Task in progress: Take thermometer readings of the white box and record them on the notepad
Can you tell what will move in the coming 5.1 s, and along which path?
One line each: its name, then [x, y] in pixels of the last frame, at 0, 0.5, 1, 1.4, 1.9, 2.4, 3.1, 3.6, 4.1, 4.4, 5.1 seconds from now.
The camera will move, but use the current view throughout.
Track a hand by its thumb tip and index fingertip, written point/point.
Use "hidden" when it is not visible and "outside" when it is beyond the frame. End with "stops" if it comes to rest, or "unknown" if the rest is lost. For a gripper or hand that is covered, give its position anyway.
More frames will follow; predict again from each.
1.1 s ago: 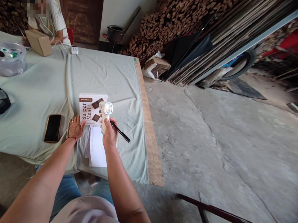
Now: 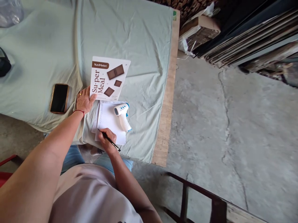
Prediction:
white Super Meal box: [109, 78] [109, 78] [109, 78] [109, 79] [109, 78] [109, 78] [106, 79] [103, 79] [100, 80] [100, 80] [102, 80]
white and blue infrared thermometer: [123, 116] [123, 116] [123, 116] [123, 116] [123, 116] [123, 116] [122, 113] [131, 96] [118, 80] [119, 79] [122, 99]
black pen: [110, 141] [109, 141] [110, 141] [112, 141] [110, 141] [111, 142] [123, 131] [142, 120] [128, 104] [129, 103] [132, 123]
right hand: [101, 133]/[99, 132] [101, 133]/[98, 133] [101, 133]/[99, 133] [102, 133]/[100, 133] [103, 134]/[100, 133] [103, 133]/[101, 133] [118, 121]/[124, 120] [128, 104]/[131, 105] [119, 85]/[121, 91] [119, 84]/[121, 91] [120, 107]/[125, 110]

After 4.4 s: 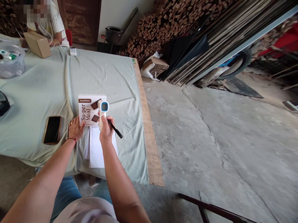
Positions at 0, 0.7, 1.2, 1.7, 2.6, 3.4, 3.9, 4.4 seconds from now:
white Super Meal box: [91, 110] [93, 110] [96, 109] stops
white and blue infrared thermometer: [103, 111] [109, 126] [114, 141] stops
black pen: [115, 129] [121, 146] [117, 167] [107, 168] [105, 169] [106, 170] [107, 170] [116, 175]
right hand: [104, 116]/[107, 120] [108, 133]/[113, 135] [109, 152]/[106, 147] [97, 159]/[94, 159] [96, 159]/[94, 160] [97, 160]/[95, 160] [98, 160]/[96, 160] [109, 156]/[107, 155]

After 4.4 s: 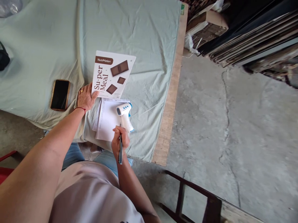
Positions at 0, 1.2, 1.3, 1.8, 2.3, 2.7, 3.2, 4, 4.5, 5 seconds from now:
white Super Meal box: [112, 74] [103, 73] [104, 73] [103, 74] [109, 75] [111, 75] stops
white and blue infrared thermometer: [125, 116] [117, 78] [119, 77] [119, 77] [125, 110] [126, 115] stops
black pen: [121, 147] [128, 102] [130, 101] [130, 101] [123, 129] [112, 142] [113, 138] [114, 139] [113, 139] [117, 140]
left hand: [98, 91]/[92, 84] [92, 90]/[88, 85] [92, 90]/[88, 85] [92, 90]/[88, 85] [95, 91]/[90, 84] stops
right hand: [116, 130]/[114, 129] [117, 84]/[120, 89] [118, 83]/[121, 89] [118, 83]/[121, 88] [121, 117]/[125, 117] [103, 132]/[101, 130] [101, 132]/[99, 132] [102, 132]/[100, 133] [103, 132]/[101, 133] [105, 132]/[103, 132]

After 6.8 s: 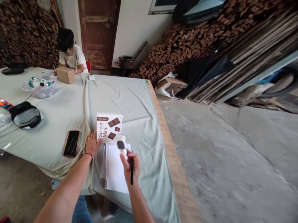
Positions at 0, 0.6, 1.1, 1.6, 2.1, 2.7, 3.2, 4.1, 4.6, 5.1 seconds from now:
white Super Meal box: [109, 128] [111, 131] [115, 130] [115, 130] [115, 130] [115, 130] [115, 130] [112, 131] [97, 135] [97, 136]
white and blue infrared thermometer: [122, 147] [133, 162] [133, 162] [133, 162] [133, 162] [133, 162] [133, 162] [131, 157] [111, 153] [107, 152]
black pen: [132, 171] [141, 192] [131, 186] [126, 193] [124, 193] [125, 194] [127, 195] [136, 175] [127, 168] [123, 166]
left hand: [100, 137]/[96, 132] [102, 143]/[99, 133] [108, 174]/[105, 155] [108, 181]/[110, 168] stops
right hand: [121, 154]/[126, 157] [131, 170]/[128, 163] [116, 177]/[115, 176] [112, 181]/[112, 183] [112, 181]/[112, 183] [114, 181]/[113, 183] [114, 182]/[113, 183] [130, 165]/[135, 163] [113, 157]/[117, 156] [109, 155]/[114, 156]

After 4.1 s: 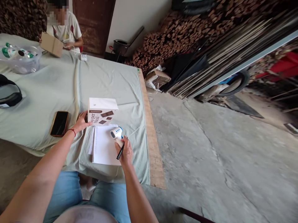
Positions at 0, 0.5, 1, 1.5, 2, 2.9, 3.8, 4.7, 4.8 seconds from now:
white Super Meal box: [102, 111] [86, 114] [87, 114] [89, 115] [93, 111] stops
white and blue infrared thermometer: [118, 135] [99, 130] [96, 130] [101, 132] [118, 138] [119, 141] stops
black pen: [121, 151] [114, 143] [110, 142] [116, 149] [123, 158] [112, 165] stops
left hand: [93, 123]/[89, 112] [81, 121]/[80, 119] [83, 124]/[81, 120] [84, 126]/[78, 117] [87, 127]/[79, 116] [96, 159]/[98, 152] stops
right hand: [116, 143]/[120, 141] [101, 135]/[105, 135] [97, 133]/[102, 135] [102, 137]/[107, 137] [119, 145]/[119, 141] [100, 159]/[98, 159] stops

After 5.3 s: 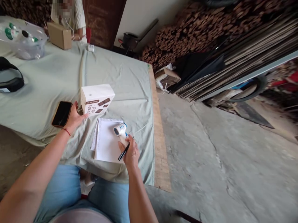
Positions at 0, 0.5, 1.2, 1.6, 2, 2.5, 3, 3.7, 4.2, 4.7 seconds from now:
white Super Meal box: [97, 100] [91, 106] [90, 110] [91, 110] [90, 97] [96, 104] stops
white and blue infrared thermometer: [121, 132] [110, 117] [102, 112] [102, 111] [120, 127] [123, 135] stops
black pen: [124, 152] [126, 139] [116, 132] [116, 132] [123, 146] [129, 168] [118, 164] stops
left hand: [89, 116]/[81, 104] [81, 110]/[82, 110] [81, 117]/[81, 113] [83, 118]/[82, 114] [84, 109]/[78, 102] [95, 134]/[91, 122] [98, 155]/[101, 148] stops
right hand: [120, 142]/[125, 140] [112, 124]/[115, 126] [103, 117]/[107, 122] [103, 118]/[107, 122] [117, 136]/[123, 137] [118, 149]/[116, 145] [103, 155]/[103, 156] stops

